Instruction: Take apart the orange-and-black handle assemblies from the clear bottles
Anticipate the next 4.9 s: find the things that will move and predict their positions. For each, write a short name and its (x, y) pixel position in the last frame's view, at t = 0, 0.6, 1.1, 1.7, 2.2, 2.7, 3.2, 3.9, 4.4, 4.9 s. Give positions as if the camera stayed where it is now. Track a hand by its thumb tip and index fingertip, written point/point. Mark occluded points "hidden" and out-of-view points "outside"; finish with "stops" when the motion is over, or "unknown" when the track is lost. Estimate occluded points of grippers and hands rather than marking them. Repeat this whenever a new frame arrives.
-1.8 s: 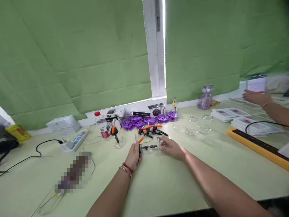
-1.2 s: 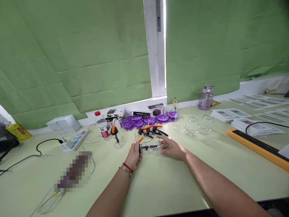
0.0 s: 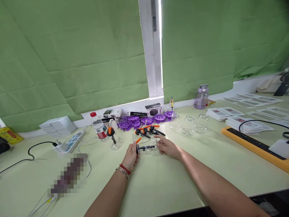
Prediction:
orange-and-black handle assembly: (140, 147) (140, 147) (139, 148) (140, 148) (140, 148) (140, 147) (140, 148) (134, 143) (138, 141) (125, 135)
clear bottle: (151, 146) (152, 146) (152, 147) (152, 147) (152, 147) (152, 146) (152, 147) (147, 149) (142, 152) (128, 144)
left hand: (136, 141)/(139, 147) (136, 141)/(139, 147) (136, 141)/(139, 147) (136, 141)/(139, 147) (136, 140)/(139, 147) (137, 140)/(138, 148) (137, 141)/(139, 147) (142, 144)/(135, 138) (146, 149)/(139, 139) (133, 144)/(120, 133)
right hand: (157, 144)/(154, 137) (156, 143)/(154, 139) (157, 149)/(154, 138) (157, 142)/(154, 138) (157, 149)/(155, 136) (157, 146)/(154, 137) (157, 145)/(154, 138) (154, 152)/(150, 139) (152, 157)/(147, 144) (153, 157)/(148, 146)

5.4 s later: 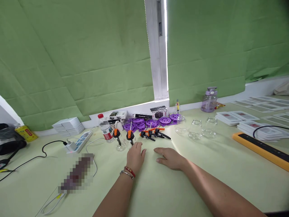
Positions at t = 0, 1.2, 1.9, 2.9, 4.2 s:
orange-and-black handle assembly: (145, 135) (145, 135) (145, 135) (147, 144) (142, 147)
left hand: (144, 149)/(143, 145) (149, 157)/(145, 146) (149, 157)/(145, 146) (148, 157)/(142, 145) (144, 147)/(142, 148)
right hand: (158, 160)/(153, 150) (158, 161)/(154, 151) (152, 142)/(153, 141) (156, 140)/(158, 142) (185, 125)/(200, 120)

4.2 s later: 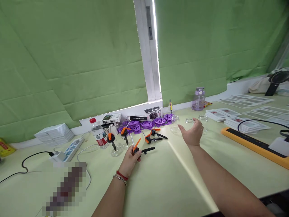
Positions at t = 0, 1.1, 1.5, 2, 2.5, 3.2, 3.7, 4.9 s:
clear bottle: (188, 126) (187, 127) (179, 124) (168, 137) (164, 145) (156, 150) stops
right hand: (180, 124)/(193, 118) (182, 133)/(194, 129) (176, 130)/(185, 121) (175, 145)/(168, 131) (175, 151)/(165, 136) (164, 160)/(156, 140) (161, 162)/(154, 141) (161, 160)/(155, 139)

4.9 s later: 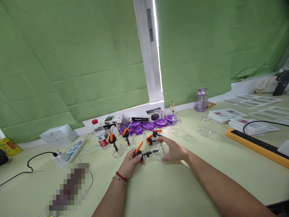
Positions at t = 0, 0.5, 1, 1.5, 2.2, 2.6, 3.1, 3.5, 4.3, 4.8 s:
right hand: (163, 162)/(157, 141) (163, 160)/(157, 142) (161, 149)/(156, 143) (162, 150)/(156, 140) (163, 152)/(158, 142) (162, 147)/(157, 144) (162, 151)/(157, 140) (163, 156)/(158, 139) (162, 149)/(158, 145) (162, 147)/(157, 142)

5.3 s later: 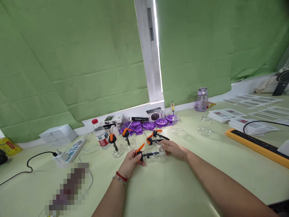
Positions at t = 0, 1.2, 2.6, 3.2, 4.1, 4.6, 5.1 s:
right hand: (161, 144)/(159, 148) (162, 153)/(158, 140) (164, 159)/(157, 141) (162, 152)/(156, 143) (162, 148)/(158, 144) (161, 145)/(157, 146) (164, 158)/(157, 141)

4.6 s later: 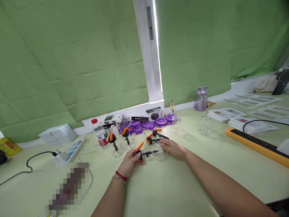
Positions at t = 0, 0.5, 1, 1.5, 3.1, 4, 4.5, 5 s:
right hand: (160, 145)/(156, 145) (163, 158)/(157, 140) (162, 154)/(157, 141) (160, 149)/(156, 144) unknown

